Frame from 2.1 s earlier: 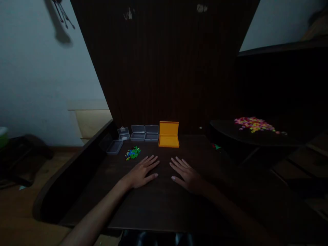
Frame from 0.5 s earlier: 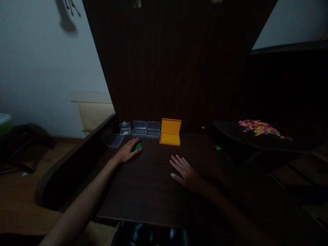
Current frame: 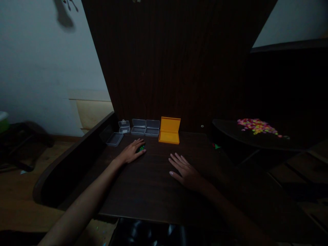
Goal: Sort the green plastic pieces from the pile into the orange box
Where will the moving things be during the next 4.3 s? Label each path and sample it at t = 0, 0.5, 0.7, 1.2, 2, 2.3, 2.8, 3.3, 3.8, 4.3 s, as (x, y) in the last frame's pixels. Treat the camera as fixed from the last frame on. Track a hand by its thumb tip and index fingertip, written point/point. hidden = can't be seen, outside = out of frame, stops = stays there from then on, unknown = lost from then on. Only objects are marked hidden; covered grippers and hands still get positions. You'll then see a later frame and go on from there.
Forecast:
pile of green, blue and yellow plastic pieces: (141, 148) (152, 155) (155, 158) (163, 164) (159, 166) (161, 166) stops
left hand: (146, 151)/(146, 144) (156, 158)/(158, 150) (160, 161)/(162, 153) (168, 167)/(170, 155) (147, 168)/(151, 160) (149, 168)/(154, 162) (154, 173)/(154, 163) (156, 164)/(157, 161) (155, 162)/(163, 158) (155, 162)/(160, 162)
right hand: (171, 174)/(167, 159) (170, 173)/(167, 159) (172, 166)/(170, 155) (173, 162)/(169, 154) (165, 173)/(162, 157) (168, 170)/(165, 158) (170, 170)/(165, 160) (170, 169)/(164, 162) (168, 173)/(160, 164) (170, 173)/(162, 162)

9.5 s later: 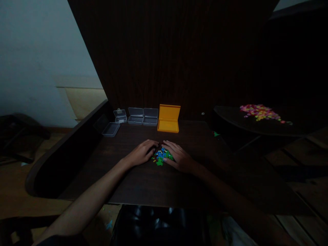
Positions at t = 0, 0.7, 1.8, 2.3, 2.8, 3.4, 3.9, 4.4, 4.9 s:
left hand: (155, 150)/(160, 148) (151, 138)/(159, 139) (155, 140)/(163, 139) (154, 142)/(160, 139) (154, 142)/(160, 143) (151, 140)/(158, 142) (153, 144)/(162, 143) (153, 143)/(160, 146) (154, 144)/(160, 146)
right hand: (165, 160)/(161, 146) (165, 160)/(163, 140) (176, 140)/(167, 136) (176, 145)/(168, 142) (174, 147)/(166, 145) (167, 161)/(160, 151) (167, 160)/(161, 150) (169, 158)/(162, 148) (168, 155)/(164, 146)

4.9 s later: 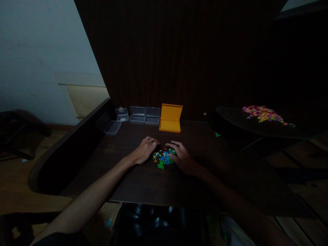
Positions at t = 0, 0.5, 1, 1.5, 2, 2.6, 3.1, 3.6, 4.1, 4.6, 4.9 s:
orange hinged box: (171, 119) (171, 119) (171, 119) (171, 119) (171, 119) (171, 119) (171, 119) (171, 119) (171, 119) (171, 121) (171, 126)
left hand: (156, 143)/(162, 145) (157, 144)/(162, 146) (157, 145)/(163, 147) (153, 140)/(163, 142) (149, 136)/(162, 139) (150, 135)/(164, 139) (152, 138)/(164, 143) (155, 138)/(163, 142) (155, 140)/(150, 147) stops
right hand: (170, 154)/(165, 146) (170, 153)/(166, 146) (171, 152)/(167, 145) (169, 156)/(165, 145) (168, 169)/(164, 148) (169, 169)/(165, 145) (169, 166)/(166, 146) (177, 147)/(174, 142) (179, 135)/(179, 130) (180, 135)/(178, 137) (181, 140)/(179, 142)

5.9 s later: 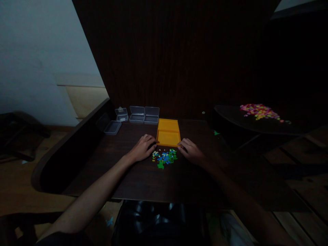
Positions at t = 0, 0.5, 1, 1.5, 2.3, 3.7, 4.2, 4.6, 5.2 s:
left hand: (156, 145)/(158, 144) (156, 146)/(158, 146) (157, 146)/(158, 145) (159, 144)/(159, 144) (159, 141)/(159, 141) (172, 160)/(176, 150) (173, 160)/(175, 152) (166, 144)/(168, 142) (162, 139)/(162, 140)
right hand: (178, 146)/(176, 148) (178, 154)/(173, 152) (176, 154)/(172, 154) (177, 144)/(174, 145) (179, 143)/(177, 145) (180, 139)/(179, 138) (180, 140)/(177, 141) (179, 140)/(175, 142) (176, 144)/(175, 144)

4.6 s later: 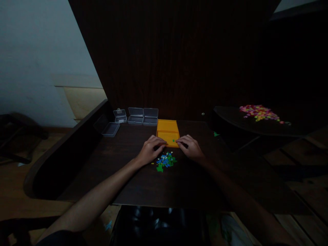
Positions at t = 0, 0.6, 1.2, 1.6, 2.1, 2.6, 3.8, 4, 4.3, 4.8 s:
left hand: (165, 146)/(168, 144) (161, 141)/(162, 142) (163, 148)/(164, 141) (164, 149)/(165, 143) (165, 149)/(166, 142) (164, 149)/(166, 142) (164, 148)/(165, 141) (163, 148)/(165, 142) (162, 145)/(163, 140) (163, 147)/(163, 140)
right hand: (178, 142)/(175, 144) (175, 146)/(175, 146) (177, 145)/(175, 144) (171, 156)/(168, 154) (170, 159)/(166, 152) (172, 157)/(167, 151) (171, 157)/(168, 155) stops

